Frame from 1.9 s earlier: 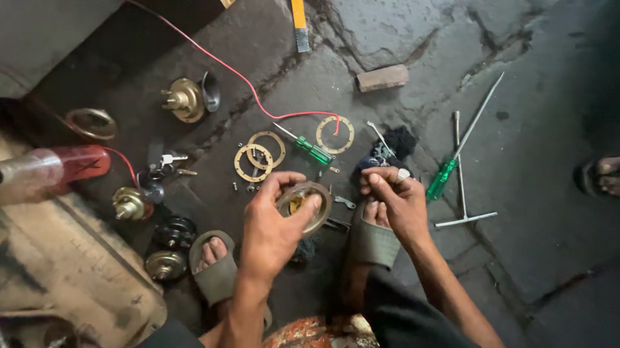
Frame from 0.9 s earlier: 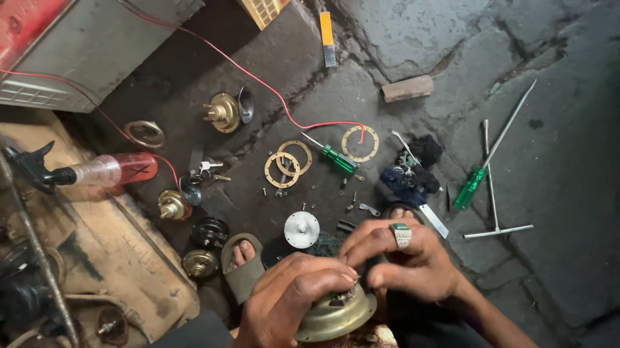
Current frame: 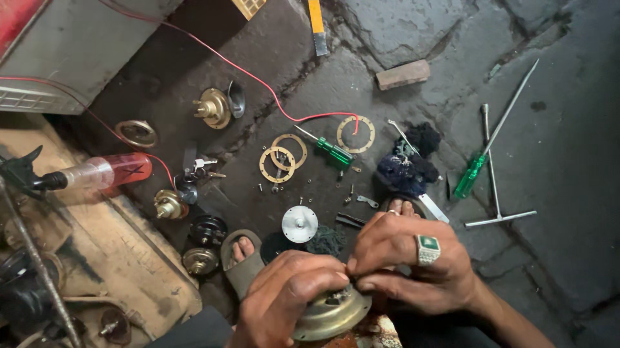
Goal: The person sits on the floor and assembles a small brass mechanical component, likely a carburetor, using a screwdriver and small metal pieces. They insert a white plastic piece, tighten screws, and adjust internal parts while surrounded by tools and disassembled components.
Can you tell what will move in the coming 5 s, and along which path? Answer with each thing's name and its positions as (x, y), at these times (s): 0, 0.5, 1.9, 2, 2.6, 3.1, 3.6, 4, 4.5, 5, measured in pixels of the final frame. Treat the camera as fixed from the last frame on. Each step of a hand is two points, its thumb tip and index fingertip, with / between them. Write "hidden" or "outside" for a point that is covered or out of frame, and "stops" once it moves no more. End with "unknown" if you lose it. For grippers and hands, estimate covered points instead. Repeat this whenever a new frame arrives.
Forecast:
round brass housing: (331, 313) (338, 309) outside outside outside outside outside outside outside outside
short green-handled screwdriver: (328, 147) (328, 147) (391, 159) (482, 240) outside outside outside outside outside outside
left hand: (350, 316)/(335, 275) (338, 299)/(334, 270) outside outside outside outside outside outside outside outside
right hand: (363, 286)/(363, 268) (358, 276)/(364, 267) (445, 172)/(438, 150) (518, 277)/(502, 231) outside outside outside outside outside outside

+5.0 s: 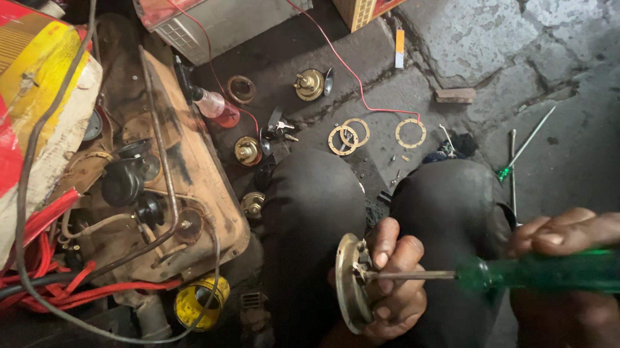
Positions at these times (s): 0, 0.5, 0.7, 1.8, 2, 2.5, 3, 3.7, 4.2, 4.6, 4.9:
short green-handled screwdriver: (500, 274) (495, 259) (498, 275) (495, 267) (492, 275) (491, 262) (492, 273) (496, 283) (489, 268) (492, 268) (496, 289)
right hand: (577, 269)/(563, 251) (572, 268)/(550, 217) (563, 269)/(550, 228) (547, 243)/(548, 211) (582, 286)/(564, 247) (559, 270)/(544, 235) (560, 282)/(545, 258) (579, 292)/(578, 265) (553, 269)/(538, 229) (571, 274)/(546, 256) (583, 288)/(558, 276)

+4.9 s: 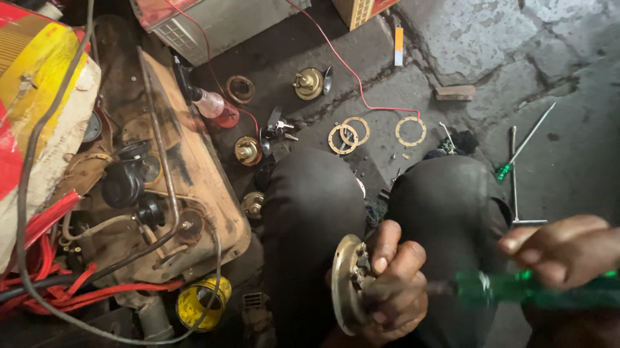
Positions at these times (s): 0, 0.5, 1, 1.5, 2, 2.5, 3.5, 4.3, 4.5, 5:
round brass housing: (350, 283) (349, 284) (350, 283) (351, 279) (351, 278) (348, 275) (374, 276) (376, 272) (371, 273) (367, 273)
short green-handled screwdriver: (498, 287) (495, 286) (495, 284) (495, 281) (495, 278) (492, 276) outside hidden hidden hidden
left hand: (340, 258)/(377, 267) (336, 264)/(375, 266) (334, 269)/(375, 265) (347, 253)/(377, 263) (357, 253)/(378, 265) (361, 262)/(373, 262) (389, 272)/(396, 258) (391, 265)/(384, 250) (385, 266)/(380, 252) (375, 270)/(373, 256)
right hand: (585, 285)/(559, 273) (587, 285)/(553, 281) (570, 280)/(554, 270) (575, 284)/(569, 255) (579, 287)/(573, 282) (538, 263)/(556, 223) (576, 286)/(600, 259) (406, 298)/(404, 273) (398, 289)/(400, 264) (385, 293)/(391, 257)

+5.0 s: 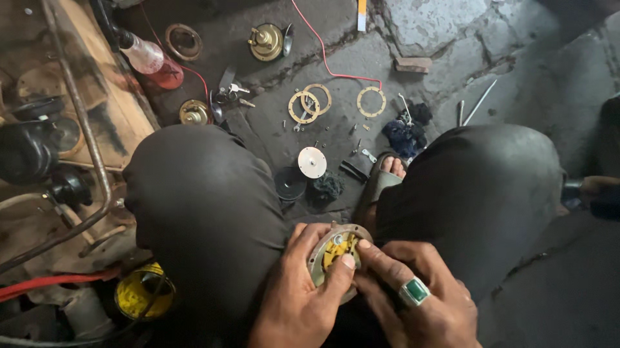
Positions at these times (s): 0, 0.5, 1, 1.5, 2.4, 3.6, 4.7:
round brass housing: (340, 259) (342, 263) (340, 260) (339, 268) (335, 264) (342, 178) (347, 151)
small flat metal bracket: (369, 156) (369, 156) (369, 156) (369, 156) (369, 156) (369, 156) (380, 145)
left hand: (349, 256)/(345, 240) (342, 244)/(347, 244) (349, 260)/(344, 239) (350, 258)/(350, 250) (345, 251)/(348, 244) (343, 160)/(340, 162) (352, 138)/(352, 144)
right hand: (358, 278)/(366, 241) (354, 273)/(362, 254) (365, 278)/(360, 254) (355, 275)/(359, 259) (380, 289)/(384, 269) (464, 110)/(464, 99) (390, 131)/(376, 114)

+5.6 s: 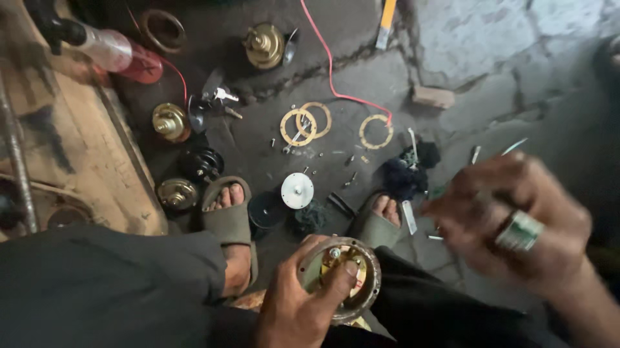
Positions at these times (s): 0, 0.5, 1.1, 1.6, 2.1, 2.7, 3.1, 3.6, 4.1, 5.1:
round brass housing: (339, 277) (295, 290) (344, 282) (334, 281) (330, 274) (327, 271) (323, 269) (323, 269) (326, 267) (322, 262)
small flat metal bracket: (389, 132) (390, 94) stops
left hand: (350, 265)/(351, 256) (310, 277)/(307, 255) (353, 267)/(344, 260) (347, 261)/(340, 256) (342, 262)/(337, 254) (334, 258)/(338, 253) (332, 258)/(339, 253) (332, 258)/(336, 250) (331, 254)/(337, 249) (327, 250)/(330, 245)
right hand: (444, 215)/(459, 212) (425, 159)/(417, 151) (391, 182)/(389, 173) (450, 177)/(458, 154) (378, 183)/(383, 183) (355, 290)/(368, 278) (345, 298)/(349, 285) (355, 296)/(355, 283) (394, 230)/(386, 225) (360, 286)/(349, 278)

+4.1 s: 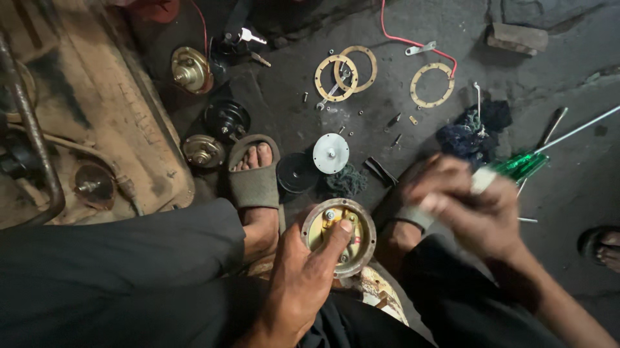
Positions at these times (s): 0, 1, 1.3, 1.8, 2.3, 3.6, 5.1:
round brass housing: (338, 237) (335, 230) (334, 228) (339, 227) (345, 228) (342, 213) (351, 250)
small flat metal bracket: (420, 48) (420, 48) (420, 48) (420, 48) (420, 48) (422, 38) (464, 245)
left hand: (346, 222)/(352, 219) (342, 217)/(345, 214) (343, 219)/(347, 213) (348, 221)/(349, 216) (353, 219)/(346, 215) (350, 200)/(347, 189) (361, 242)/(376, 225)
right hand: (422, 200)/(413, 194) (377, 259)/(366, 249) (371, 266)/(354, 253) (369, 266)/(360, 253) (369, 267)/(359, 251) (421, 68)/(415, 45) (487, 260)/(471, 234)

